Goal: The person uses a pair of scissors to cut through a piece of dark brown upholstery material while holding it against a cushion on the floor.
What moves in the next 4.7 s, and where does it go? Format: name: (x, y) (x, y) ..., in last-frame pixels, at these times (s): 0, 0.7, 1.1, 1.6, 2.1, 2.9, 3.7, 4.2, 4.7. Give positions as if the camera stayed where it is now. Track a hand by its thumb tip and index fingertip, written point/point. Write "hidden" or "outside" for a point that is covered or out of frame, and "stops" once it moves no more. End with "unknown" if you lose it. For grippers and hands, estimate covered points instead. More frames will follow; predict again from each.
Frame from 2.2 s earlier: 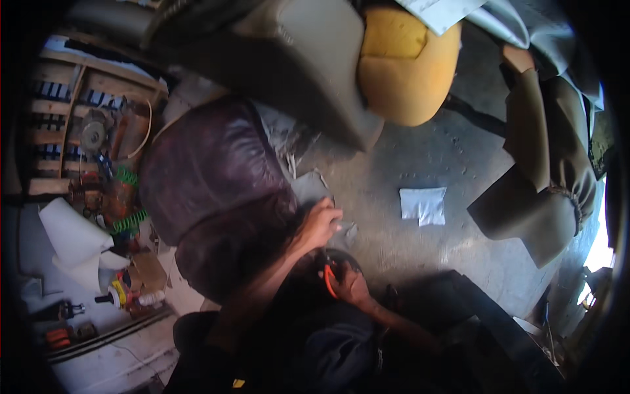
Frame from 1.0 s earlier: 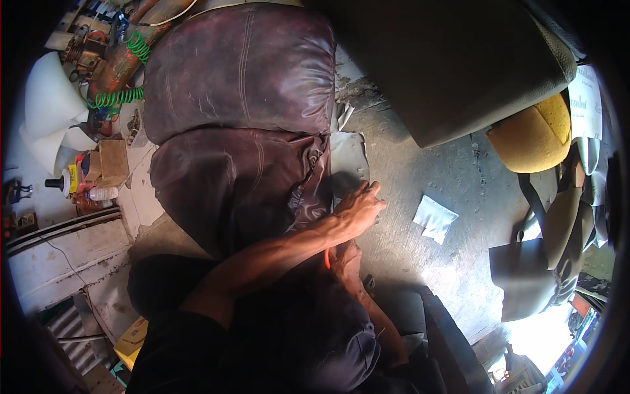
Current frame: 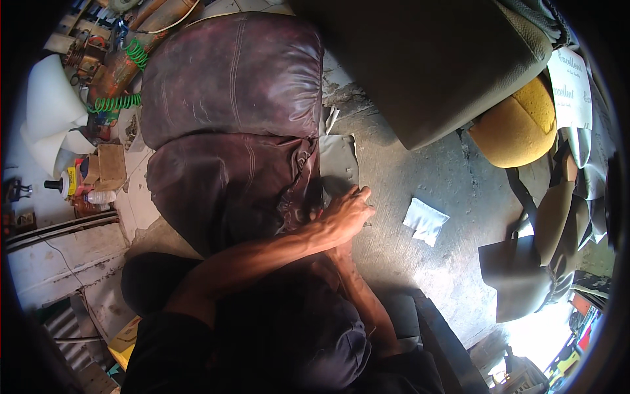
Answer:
orange-handled scissors: (319, 213) (316, 212) (319, 216) (322, 211) (320, 208) (325, 249) (331, 212) (328, 205) (327, 202)
left hand: (371, 212)/(364, 204) (374, 207)/(366, 198) (373, 206)/(366, 197) (376, 209)/(368, 197) (374, 210)/(367, 197) (382, 192)/(371, 186) (384, 191)/(374, 184) stops
right hand: (313, 226)/(321, 212) (311, 230)/(317, 218) (315, 228)/(318, 216) (319, 216)/(331, 197) (318, 228)/(328, 213) (324, 236)/(326, 232) (327, 222)/(333, 211) (325, 217)/(332, 208) (316, 212)/(325, 206)

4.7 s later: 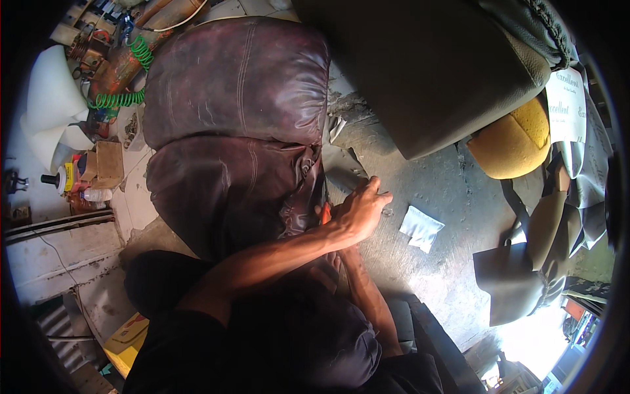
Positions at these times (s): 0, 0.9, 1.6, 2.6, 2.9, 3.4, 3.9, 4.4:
orange-handled scissors: (327, 209) (333, 213) (331, 200) (315, 200) (323, 201) (319, 200) (320, 204) (330, 234)
grey fabric strip: (345, 174) (382, 148) (349, 170) (356, 189) (351, 196) (341, 203) (325, 199) (331, 208)
left hand: (386, 200)/(376, 194) (382, 136)/(379, 126) (396, 176)/(388, 180) (329, 173)/(344, 153) (334, 179)/(336, 168) (322, 188)/(332, 174) (320, 194)/(326, 182) (321, 186)/(327, 179)
right hand: (316, 218)/(325, 212) (325, 220)/(344, 223) (329, 227)/(335, 207) (312, 203)/(332, 201) (317, 204)/(335, 203) (313, 208)/(334, 210) (313, 209)/(327, 217) (323, 241)/(338, 241)

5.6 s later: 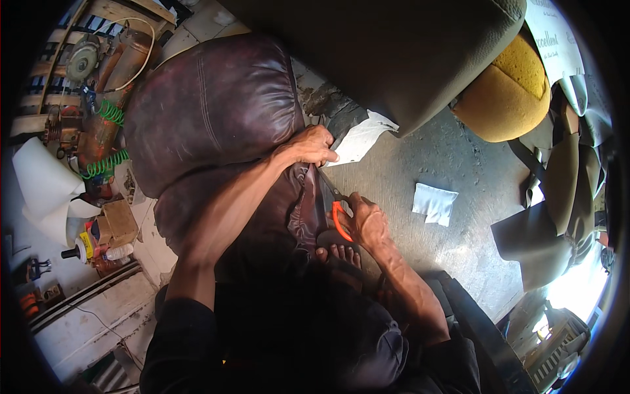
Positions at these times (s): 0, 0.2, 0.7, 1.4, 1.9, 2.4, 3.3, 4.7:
orange-handled scissors: (338, 202) (339, 202) (339, 201) (339, 196) (342, 192) (340, 190) (340, 186) (335, 175)
grey fabric strip: (358, 138) (359, 132) (360, 127) (354, 112) (351, 110) (346, 110) (346, 105) (330, 84)
left hand: (335, 158)/(321, 156) (337, 158)/(319, 155) (340, 155)/(324, 154) (343, 139)/(329, 141) (342, 130)/(335, 132) (340, 126)/(331, 127) (342, 126)/(330, 128) (327, 82)/(320, 86)
right hand: (332, 214)/(351, 201) (333, 215)/(352, 204) (333, 217)/(354, 206) (331, 210)/(355, 198) (335, 208)/(358, 198) (334, 206)/(356, 194) (336, 200)/(361, 189) (329, 191)/(353, 180)

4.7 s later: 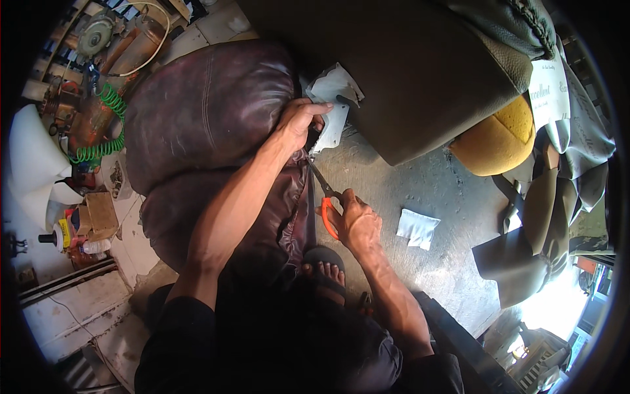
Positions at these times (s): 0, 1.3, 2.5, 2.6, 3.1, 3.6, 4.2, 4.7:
orange-handled scissors: (328, 195) (323, 195) (318, 212) (316, 210) (314, 211) (308, 204) (364, 243) (325, 275)
grey fabric strip: (334, 108) (334, 102) (314, 106) (313, 106) (311, 103) (316, 103) (309, 104) (316, 150)
left hand: (332, 107)/(324, 109) (340, 119)/(333, 123) (330, 102)/(326, 106) (331, 102)/(327, 107) (332, 102)/(329, 105) (336, 106)/(329, 111) (332, 124)/(334, 125) (271, 185)/(285, 167)
right hand: (322, 210)/(344, 202) (321, 204)/(340, 195) (330, 217)/(348, 208) (331, 218)/(348, 209) (340, 216)/(349, 208) (326, 207)/(343, 201) (361, 247)/(369, 233) (315, 178)/(315, 172)

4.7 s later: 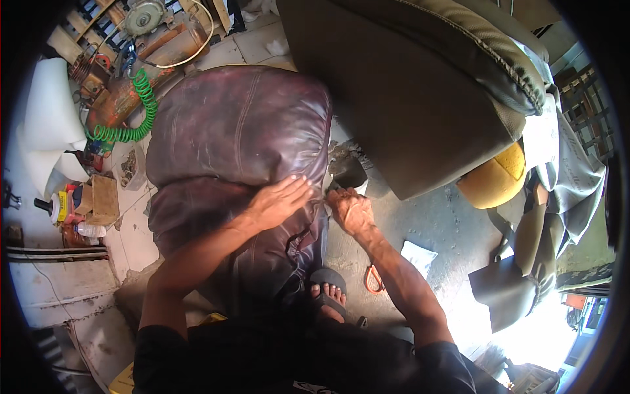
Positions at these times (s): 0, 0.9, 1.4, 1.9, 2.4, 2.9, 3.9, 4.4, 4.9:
dark brown leather cushion with loose cover: (241, 172) (204, 176) (221, 184) (186, 179) (207, 163) (173, 132) (184, 159) (194, 165) (215, 187)
grey fabric strip: (348, 175) (259, 256) (327, 273) (423, 289) (349, 269) stops
left hand: (294, 203)/(309, 189) (241, 241)/(227, 234) (221, 266)/(217, 258) (117, 238)/(108, 230) (221, 238)/(209, 225) (132, 195)/(142, 194) (190, 222)/(182, 209) (207, 218)/(211, 221) (268, 267)/(268, 261)
right hand: (334, 204)/(334, 199) (251, 235)/(265, 237) (338, 246)/(350, 257) (444, 261)/(442, 262) (263, 193)/(248, 168) (164, 146)/(155, 132) (228, 183)/(219, 164) (245, 198)/(236, 177) (317, 337)/(302, 346)

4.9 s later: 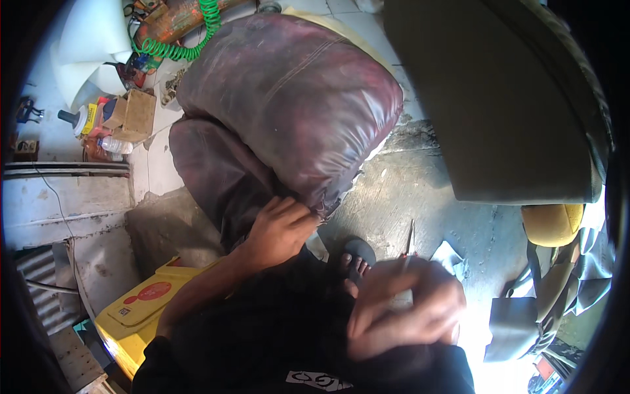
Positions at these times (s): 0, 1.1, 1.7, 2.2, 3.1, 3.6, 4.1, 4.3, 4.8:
orange-handled scissors: (408, 252) (366, 263) (348, 273) (346, 267) (345, 258) (340, 261) (357, 285) (372, 257) (358, 188)
dark brown leather cushion with loose cover: (281, 123) (282, 136) (284, 137) (283, 136) (283, 133) (283, 133) (284, 132) (284, 133) (281, 129)
left hand: (310, 228)/(314, 221) (308, 236)/(309, 229) (311, 237)/(314, 228) (312, 233)/(315, 227) (314, 234)/(316, 226) (312, 234)/(312, 227) (301, 228)/(311, 222) (305, 229)/(309, 224) (305, 213)/(314, 229)
right hand: (377, 332)/(363, 342) (370, 270)/(378, 264) (341, 292)/(347, 270) (340, 284)/(347, 266) (346, 271)/(352, 269) (335, 271)/(345, 265) (346, 281)/(349, 268) (354, 273)/(361, 248) (329, 201)/(343, 195)

